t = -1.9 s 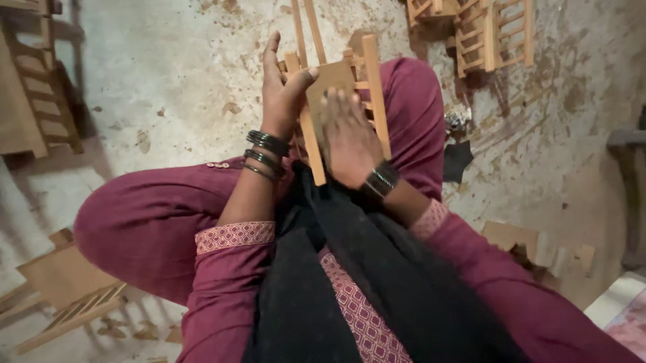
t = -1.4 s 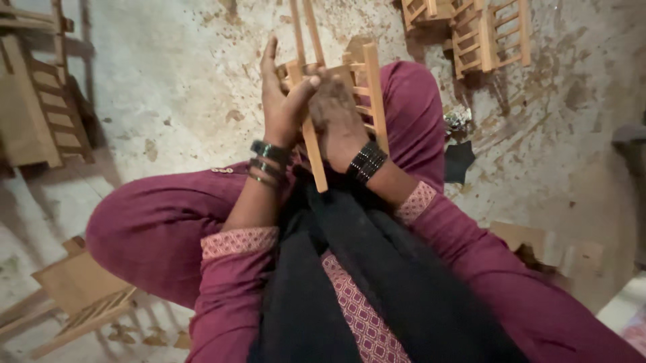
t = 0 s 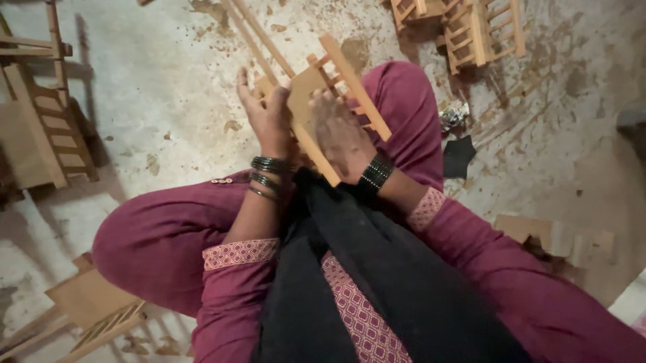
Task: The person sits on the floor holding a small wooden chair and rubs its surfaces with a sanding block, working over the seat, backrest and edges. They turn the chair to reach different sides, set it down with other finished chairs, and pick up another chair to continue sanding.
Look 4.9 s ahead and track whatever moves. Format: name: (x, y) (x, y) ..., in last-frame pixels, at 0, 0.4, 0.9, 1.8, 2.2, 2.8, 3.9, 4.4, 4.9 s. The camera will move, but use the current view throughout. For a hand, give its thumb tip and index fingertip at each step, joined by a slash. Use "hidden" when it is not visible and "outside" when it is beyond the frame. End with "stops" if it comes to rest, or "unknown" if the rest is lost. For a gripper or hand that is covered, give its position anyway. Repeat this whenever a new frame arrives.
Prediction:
small wooden chair-like cart with T-shaped handle: (313, 106) (322, 108) (339, 117) (340, 117) (342, 115) (340, 117) (336, 116) stops
left hand: (284, 90)/(247, 71) (282, 77)/(248, 56) (331, 77)/(267, 46) (330, 72)/(271, 49) (330, 72)/(272, 47) (327, 73)/(269, 50) (320, 73)/(268, 52) (314, 71)/(265, 53) (313, 69)/(260, 50)
right hand: (319, 154)/(319, 108) (380, 150)/(361, 137) (373, 126)/(361, 109) (355, 101)/(345, 77) (371, 158)/(366, 144) (360, 126)/(355, 112) (368, 166)/(358, 154) (370, 174)/(365, 159) (376, 186)/(368, 169)

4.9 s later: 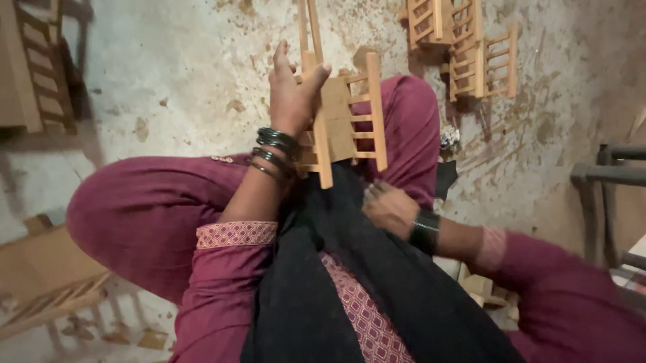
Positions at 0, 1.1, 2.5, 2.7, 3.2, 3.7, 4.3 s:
small wooden chair-like cart with T-shaped handle: (338, 119) (321, 140) (320, 116) (338, 118) (348, 129) (353, 128) (361, 132)
small dark sanding block: hidden hidden (370, 155) (424, 120) (339, 46) (335, 40) hidden
left hand: (328, 66)/(277, 36) (288, 94)/(307, 73) (299, 72)/(270, 31) (331, 87)/(286, 29) (351, 100)/(299, 36) (359, 101)/(305, 36) (371, 113)/(319, 43)
right hand: (366, 193)/(360, 175) (381, 118)/(380, 91) (383, 157)/(375, 145) (437, 131)/(427, 116) (347, 84)/(338, 50) (363, 82)/(331, 21) (377, 22)/outside

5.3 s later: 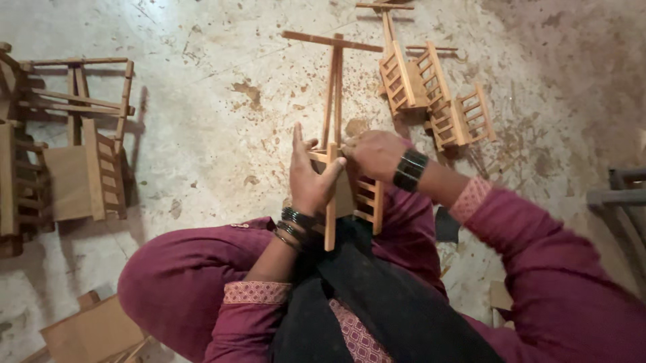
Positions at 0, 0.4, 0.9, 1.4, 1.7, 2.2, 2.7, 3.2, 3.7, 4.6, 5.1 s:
small wooden chair-like cart with T-shaped handle: (344, 190) (347, 191) (351, 195) (351, 190) (357, 194) (354, 182) stops
small dark sanding block: hidden (346, 125) (330, 105) (346, 85) (357, 72) (378, 45) hidden hidden hidden (329, 23) (333, 12)
left hand: (344, 162)/(293, 123) (346, 162)/(293, 127) (358, 172)/(305, 132) (354, 166)/(301, 130) (358, 173)/(309, 132) (357, 169)/(303, 126) (353, 172)/(304, 123) (355, 171)/(302, 123) (357, 171)/(302, 124) (358, 182)/(300, 129) (354, 177)/(298, 128)
right hand: (356, 154)/(345, 142) (349, 146)/(343, 124) (346, 115)/(346, 94) (349, 128)/(343, 106) (349, 87)/(347, 64) (392, 61)/(384, 41) (371, 59)/(362, 30) (380, 58)/(369, 33) (383, 58)/(375, 32) (357, 48)/(331, 20) (349, 38)/(326, 14)

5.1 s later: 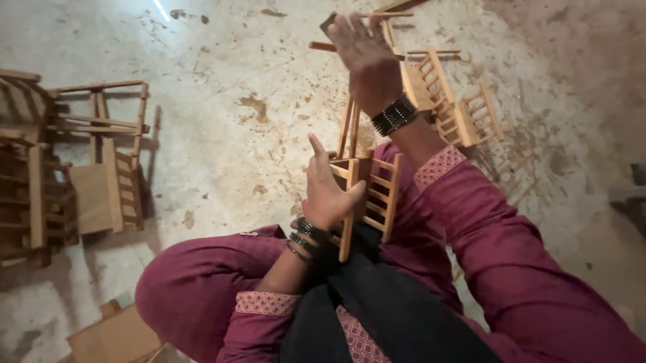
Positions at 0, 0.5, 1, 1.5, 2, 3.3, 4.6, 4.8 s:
small wooden chair-like cart with T-shaped handle: (360, 192) (333, 176) (346, 160) (342, 154) (315, 152) (484, 115) (378, 66) (347, 56)
small dark sanding block: (331, 25) (400, 166) (437, 178) hidden hidden hidden (401, 82) (366, 67)
left hand: (360, 183)/(302, 137) (309, 158)/(263, 133) (297, 160)/(267, 109) (297, 168)/(238, 107) (283, 206)/(225, 119) (233, 145)/(204, 123) (240, 153)/(208, 138) (243, 155)/(214, 142)
right hand: (348, 48)/(324, 27) (394, 146)/(384, 144) (415, 180)/(405, 161) (452, 171)/(431, 150) (418, 187)/(397, 155) (508, 127)/(512, 137) (385, 70)/(390, 83) (353, 51)/(355, 61)

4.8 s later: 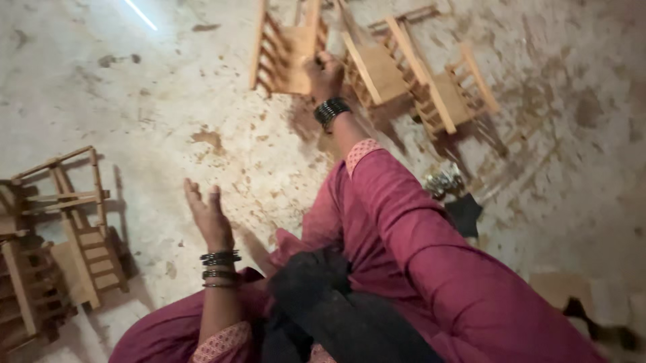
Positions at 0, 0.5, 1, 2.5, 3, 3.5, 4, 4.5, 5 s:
small wooden chair-like cart with T-shaped handle: (293, 58) (315, 51) stops
small dark sanding block: (320, 63) (315, 103) (310, 140) (263, 174) (279, 163) (288, 153) (293, 160) stops
left hand: (214, 188)/(187, 179) (235, 184)/(205, 174) (242, 171)/(201, 157) (134, 276)/(77, 284) (139, 311)/(80, 327) (45, 285)/outside outside outside outside
right hand: (300, 48)/(307, 59) (333, 30)/(343, 46) (304, 106)/(297, 107) (264, 158)/(258, 151) (273, 148)/(263, 138) (286, 139)/(278, 131) (290, 146)/(282, 138) stops

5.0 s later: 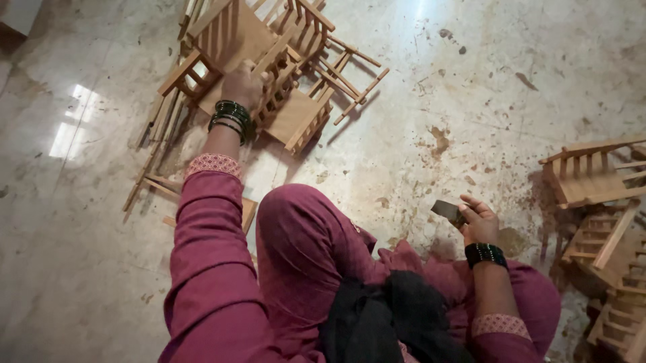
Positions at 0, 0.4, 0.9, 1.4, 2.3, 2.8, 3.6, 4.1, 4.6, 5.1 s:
small wooden chair-like cart with two long poles: (242, 42) (219, 16) (345, 58) (413, 183) (436, 194) (475, 176) (486, 185) (511, 205) (504, 202) (502, 204)
small dark sanding block: (447, 211) (444, 213) (466, 207) (510, 208) (486, 208) (530, 223) outside hidden hidden hidden
left hand: (266, 65)/(258, 64) (243, 20)/(234, 16) (334, 71)/(333, 79) (440, 219)/(428, 210) (435, 188)/(407, 160) (429, 146)/(444, 156) (406, 190)/(469, 151) (458, 214)/(478, 210) (464, 211)/(494, 160) (465, 210)/(498, 150)
right hand: (459, 201)/(461, 190) (457, 204)/(459, 194) (480, 195)/(483, 185) (524, 204)/(535, 194) (482, 197)/(486, 190) (531, 215)/(543, 208) outside outside (487, 275)/(490, 244) (475, 283)/(462, 254)

